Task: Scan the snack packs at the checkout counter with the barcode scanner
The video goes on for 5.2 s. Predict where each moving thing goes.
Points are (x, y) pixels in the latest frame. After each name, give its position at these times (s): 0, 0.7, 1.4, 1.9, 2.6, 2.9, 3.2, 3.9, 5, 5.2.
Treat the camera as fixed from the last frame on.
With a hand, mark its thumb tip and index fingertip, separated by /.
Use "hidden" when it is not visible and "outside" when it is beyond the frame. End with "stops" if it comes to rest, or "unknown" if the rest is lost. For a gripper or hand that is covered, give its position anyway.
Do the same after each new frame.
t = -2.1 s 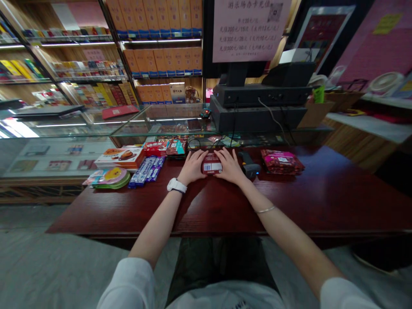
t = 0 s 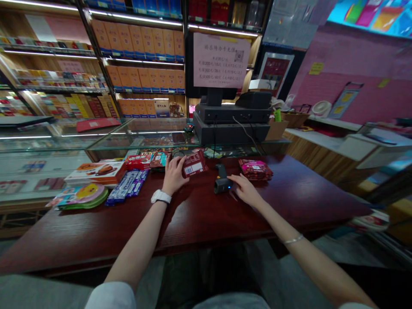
black handheld barcode scanner: (222, 181) (213, 186) (219, 168) (212, 169) (207, 177) (207, 177) (208, 178) (222, 181) (227, 181) (227, 181)
left hand: (187, 176)/(186, 157) (186, 176)/(184, 158) (183, 175)/(180, 156) (183, 174)/(177, 155) (185, 175)/(178, 157) (185, 175)/(178, 156) (185, 175)/(178, 156) (185, 175)/(178, 156) (183, 174)/(181, 154) (185, 174)/(184, 155)
right hand: (239, 188)/(227, 178) (221, 183)/(207, 177) (220, 176)/(220, 171) (214, 180)/(213, 176) (211, 186)/(208, 180) (211, 186)/(208, 179) (214, 187)/(209, 177) (228, 179)/(219, 176) (194, 163)/(202, 149) (197, 163)/(202, 153)

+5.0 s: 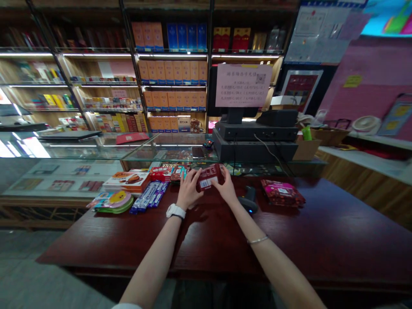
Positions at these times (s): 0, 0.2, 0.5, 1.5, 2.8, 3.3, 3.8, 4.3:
pink and maroon snack pack: (210, 177) (212, 176) (213, 176) (207, 177) (183, 171) stops
left hand: (201, 189)/(201, 169) (203, 190)/(204, 171) (206, 188)/(203, 169) (199, 176)/(199, 178) (178, 172)/(176, 176) (178, 178)/(180, 177) stops
right hand: (213, 179)/(222, 165) (216, 180)/(221, 170) (216, 180)/(219, 177) (207, 189)/(210, 175) (183, 178)/(185, 173) (188, 178)/(187, 176) stops

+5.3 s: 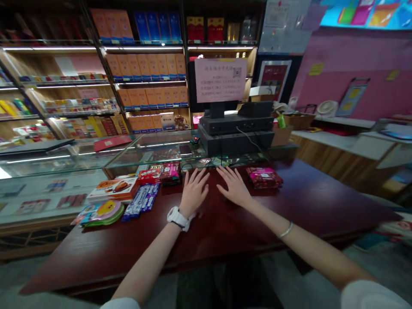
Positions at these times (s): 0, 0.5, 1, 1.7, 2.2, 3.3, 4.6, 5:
pink and maroon snack pack: (263, 175) (263, 175) (263, 175) (265, 174) (271, 173) (206, 169) (202, 175) (205, 173)
left hand: (207, 185)/(211, 174) (253, 190)/(254, 176) (270, 193)/(267, 179) (263, 189)/(260, 176) (270, 186)/(271, 176) (199, 173)/(199, 170) (197, 178)/(201, 174) (198, 176)/(196, 172)
right hand: (219, 185)/(216, 169) (259, 184)/(259, 171) (273, 185)/(276, 174) (274, 189)/(272, 176) (283, 184)/(279, 176) (215, 169)/(211, 169) (208, 179)/(205, 173) (207, 177)/(207, 173)

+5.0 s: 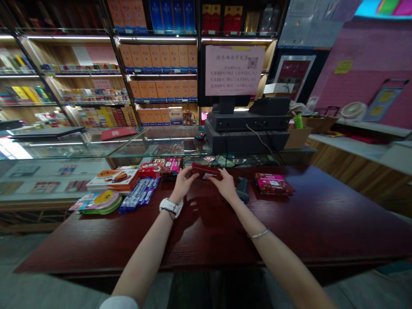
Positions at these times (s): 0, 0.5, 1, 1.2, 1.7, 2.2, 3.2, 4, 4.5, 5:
pink and maroon snack pack: (206, 171) (210, 171) (208, 172) (207, 172) (206, 175) (206, 171) (204, 175) (208, 179) (202, 179) (202, 176)
left hand: (198, 174)/(197, 170) (198, 172)/(196, 167) (208, 189)/(200, 168) (203, 187)/(198, 166) (199, 187)/(199, 167) (199, 186)/(197, 165) (198, 175)/(195, 166) (204, 186)/(204, 168) (201, 187)/(197, 167) (197, 186)/(195, 167)
right hand: (208, 175)/(209, 171) (213, 178)/(206, 176) (212, 180)/(204, 179) (214, 179)/(206, 169) (213, 182)/(210, 163) (213, 179)/(215, 159) (211, 175)/(211, 175) (214, 173)/(214, 170) (206, 189)/(201, 172) (242, 176)/(235, 167)

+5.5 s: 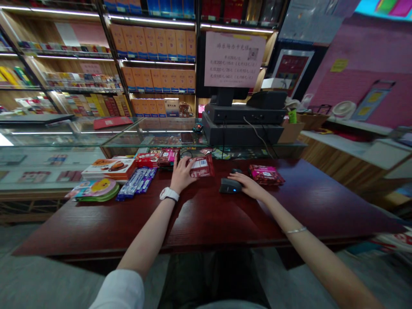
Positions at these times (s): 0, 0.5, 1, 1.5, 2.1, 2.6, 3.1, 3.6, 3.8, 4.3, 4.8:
black handheld barcode scanner: (231, 185) (214, 185) (224, 168) (222, 168) (226, 175) (227, 178) (230, 181) (232, 177) stops
left hand: (197, 176)/(196, 159) (194, 175)/(193, 159) (193, 174)/(191, 159) (192, 173)/(189, 159) (192, 174)/(190, 159) (194, 174)/(192, 159) (195, 174)/(192, 159) (191, 172)/(190, 158) (189, 173)/(190, 159) (196, 178)/(199, 164) (198, 173)/(193, 161)
right hand: (240, 186)/(228, 179) (222, 188)/(214, 180) (225, 177)/(226, 173) (223, 178)/(225, 174) (230, 179)/(224, 171) (234, 179)/(223, 171) (240, 181)/(226, 174) (205, 169)/(202, 152) (198, 165)/(196, 152) (206, 161)/(208, 157) (207, 159)/(205, 149)

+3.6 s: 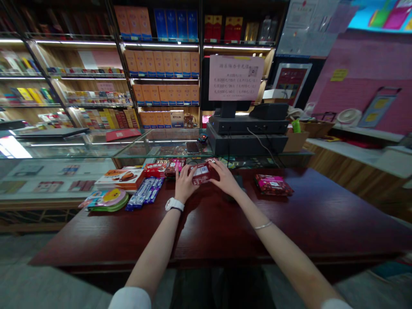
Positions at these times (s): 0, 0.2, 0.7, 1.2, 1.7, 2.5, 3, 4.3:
pink and maroon snack pack: (203, 173) (200, 174) (208, 179) (204, 171) (203, 174) (201, 168) (180, 169) (174, 166)
left hand: (198, 182)/(196, 168) (196, 183)/(197, 169) (202, 188)/(205, 174) (205, 183)/(200, 171) (201, 181)/(199, 173) (193, 169)/(192, 170) (176, 171)/(172, 169) (172, 176)/(175, 173)
right hand: (211, 178)/(208, 162) (204, 174)/(202, 162) (212, 171)/(214, 167) (213, 169)/(211, 159) (206, 180)/(208, 171) (202, 176)/(211, 161) (178, 177)/(184, 164) (184, 173)/(182, 168)

